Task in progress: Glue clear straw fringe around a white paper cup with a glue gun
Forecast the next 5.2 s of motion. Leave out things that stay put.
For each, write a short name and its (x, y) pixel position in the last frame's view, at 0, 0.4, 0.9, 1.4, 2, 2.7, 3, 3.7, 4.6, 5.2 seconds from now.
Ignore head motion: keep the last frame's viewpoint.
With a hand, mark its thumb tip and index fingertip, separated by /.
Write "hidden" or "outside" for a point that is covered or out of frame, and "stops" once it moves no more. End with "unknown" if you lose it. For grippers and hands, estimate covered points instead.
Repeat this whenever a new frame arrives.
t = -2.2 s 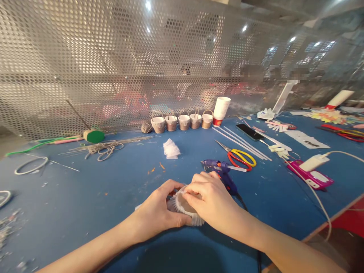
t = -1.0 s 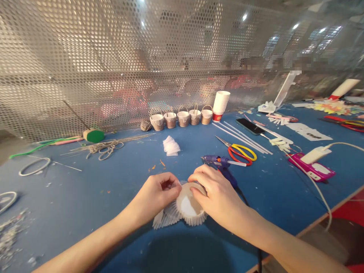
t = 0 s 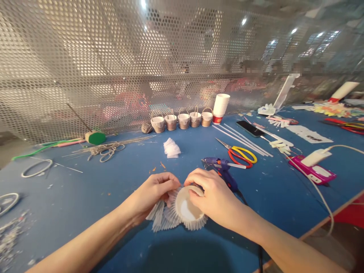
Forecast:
short white paper cup: (189, 206) (189, 208) (188, 211) (189, 213) (190, 211) (193, 211) (193, 211) stops
translucent pleated fringe strip: (167, 215) (165, 217) (166, 228) (166, 232) (164, 233) (165, 233) (166, 233) (166, 226) (168, 225) (180, 205)
blue hot glue gun: (221, 166) (221, 166) (221, 166) (221, 166) (221, 166) (221, 166) (221, 166) (221, 166) (223, 165) (227, 223)
left hand: (183, 183)/(180, 189) (180, 190)/(177, 194) (187, 214)/(177, 201) (190, 217)/(179, 202) (189, 217)/(177, 201) (192, 220)/(180, 202) (193, 219)/(181, 203) (190, 193)/(188, 195) (184, 197)/(186, 203) (183, 203)/(188, 208)
right hand: (194, 188)/(186, 191) (185, 190)/(182, 195) (188, 189)/(190, 199) (188, 191)/(190, 203) (195, 197)/(192, 205) (190, 210)/(193, 213) (192, 200)/(193, 208) (207, 191)/(201, 195) (218, 171)/(216, 172) (239, 229)/(229, 229)

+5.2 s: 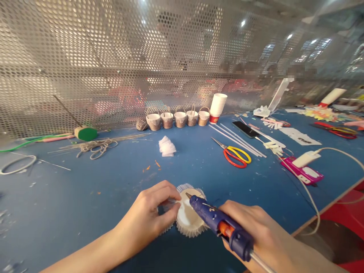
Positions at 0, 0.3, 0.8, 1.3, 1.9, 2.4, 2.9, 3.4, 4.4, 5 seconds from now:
short white paper cup: (189, 210) (189, 212) (189, 210) (189, 209) (191, 209) (193, 207) (192, 204) stops
translucent pleated fringe strip: (173, 205) (173, 205) (172, 207) (172, 206) (173, 207) (164, 225) (156, 216) (157, 212) (155, 215) (156, 215)
blue hot glue gun: (221, 223) (213, 225) (207, 231) (208, 231) (213, 234) (241, 191) (224, 180) (226, 182) (231, 183) (231, 183)
left hand: (177, 203)/(181, 208) (177, 203)/(181, 208) (175, 205)/(179, 207) (175, 206)/(178, 207) (175, 206)/(179, 207) (176, 200)/(183, 198) (186, 183)/(183, 192) (189, 180)/(183, 189) (189, 183)/(187, 187) (189, 181)/(189, 188)
right hand: (232, 229)/(222, 230) (228, 227)/(221, 235) (230, 234)/(219, 238) (229, 231)/(219, 240) (233, 234)/(223, 244) (234, 195)/(234, 201) (219, 184)/(215, 183) (233, 195)/(231, 188) (195, 183)/(192, 190) (193, 185)/(192, 188)

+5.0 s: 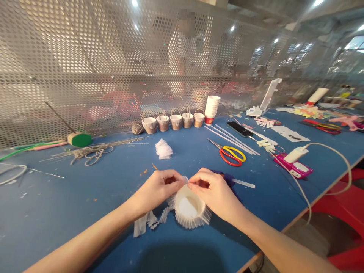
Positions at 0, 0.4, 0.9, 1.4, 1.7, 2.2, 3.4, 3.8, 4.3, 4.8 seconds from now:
short white paper cup: (189, 204) (189, 205) (190, 205) (189, 207) (189, 207) (187, 208) (187, 218) stops
translucent pleated fringe strip: (155, 218) (155, 220) (157, 221) (159, 221) (159, 220) (158, 222) (158, 227) (159, 230) stops
left hand: (186, 182)/(186, 189) (186, 180)/(184, 188) (184, 193)/(183, 187) (182, 188)/(181, 189) (183, 188)/(181, 187) (183, 188)/(180, 187) (187, 197)/(176, 198) (184, 195)/(180, 196) (181, 206)/(176, 205) (179, 199)/(179, 205)
right hand: (191, 186)/(189, 189) (188, 187)/(188, 188) (187, 184)/(186, 188) (185, 186)/(186, 190) (186, 185)/(186, 189) (186, 186)/(184, 190) (211, 228)/(198, 235) (212, 225)/(197, 230) (212, 226)/(197, 230) (210, 225)/(200, 234)

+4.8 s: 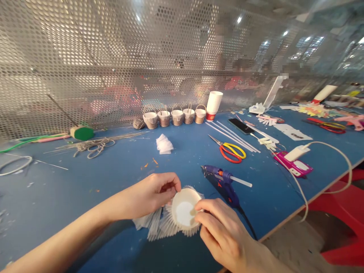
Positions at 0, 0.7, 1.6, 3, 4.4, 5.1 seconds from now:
short white paper cup: (186, 209) (185, 210) (184, 218) (203, 182) (193, 208) (193, 208)
translucent pleated fringe strip: (159, 222) (159, 223) (157, 222) (153, 178) (177, 182) (174, 186)
left hand: (178, 192)/(177, 198) (181, 195)/(185, 197) (182, 182)/(180, 180) (147, 167)/(152, 170) (173, 182)/(178, 190) (173, 187)/(184, 187)
right hand: (207, 218)/(197, 226) (209, 218)/(195, 224) (206, 221)/(200, 237) (223, 190)/(212, 198) (214, 208)/(206, 221) (215, 208)/(206, 219)

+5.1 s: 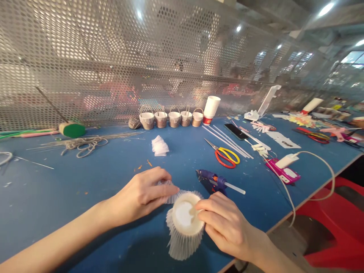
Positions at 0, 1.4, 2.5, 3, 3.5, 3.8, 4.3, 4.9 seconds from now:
translucent pleated fringe strip: (168, 191) (148, 188) (151, 190) (148, 193) (160, 195) (163, 190) (166, 191) (157, 207)
red and yellow handled scissors: (224, 155) (224, 155) (262, 158) (248, 171) (241, 177) stops
left hand: (167, 192)/(179, 192) (158, 212)/(167, 210) (154, 210)/(165, 214) (155, 216)/(163, 225) (158, 201)/(171, 189) (170, 193)/(174, 189) (172, 193)/(172, 191) (174, 191)/(163, 191)
right hand: (210, 215)/(199, 226) (238, 168)/(233, 164) (250, 168)/(247, 146) unknown

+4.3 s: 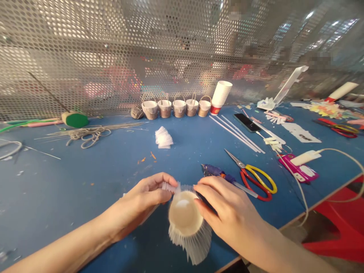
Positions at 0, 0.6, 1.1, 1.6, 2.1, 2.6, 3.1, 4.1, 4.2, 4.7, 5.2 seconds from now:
short white paper cup: (186, 215) (186, 215) (185, 211) (185, 210) (186, 210) (186, 208) (186, 208) (184, 207) (185, 206) stops
translucent pleated fringe strip: (169, 189) (159, 206) (160, 211) (161, 209) (161, 209) (174, 185) (149, 208) (145, 210) stops
blue hot glue gun: (220, 174) (220, 174) (220, 174) (220, 174) (220, 174) (224, 180) (223, 180) (214, 233) (209, 235) (200, 229) (200, 225)
left hand: (175, 191)/(176, 188) (177, 190)/(166, 188) (178, 196)/(167, 190) (174, 195)/(173, 194) (179, 190)/(177, 186) (178, 192)/(185, 180) (172, 195)/(186, 186) (182, 180)/(181, 189) (182, 180)/(182, 187) (183, 179)/(182, 185) (182, 178)/(181, 183)
right hand: (201, 196)/(194, 196) (199, 192)/(194, 201) (200, 191)/(195, 199) (195, 189)/(192, 197) (217, 213)/(212, 218) (222, 188)/(220, 176) (217, 185)/(215, 184) (228, 236)/(219, 243) (225, 236)/(215, 242) (218, 230)/(208, 232) (220, 225)/(211, 229)

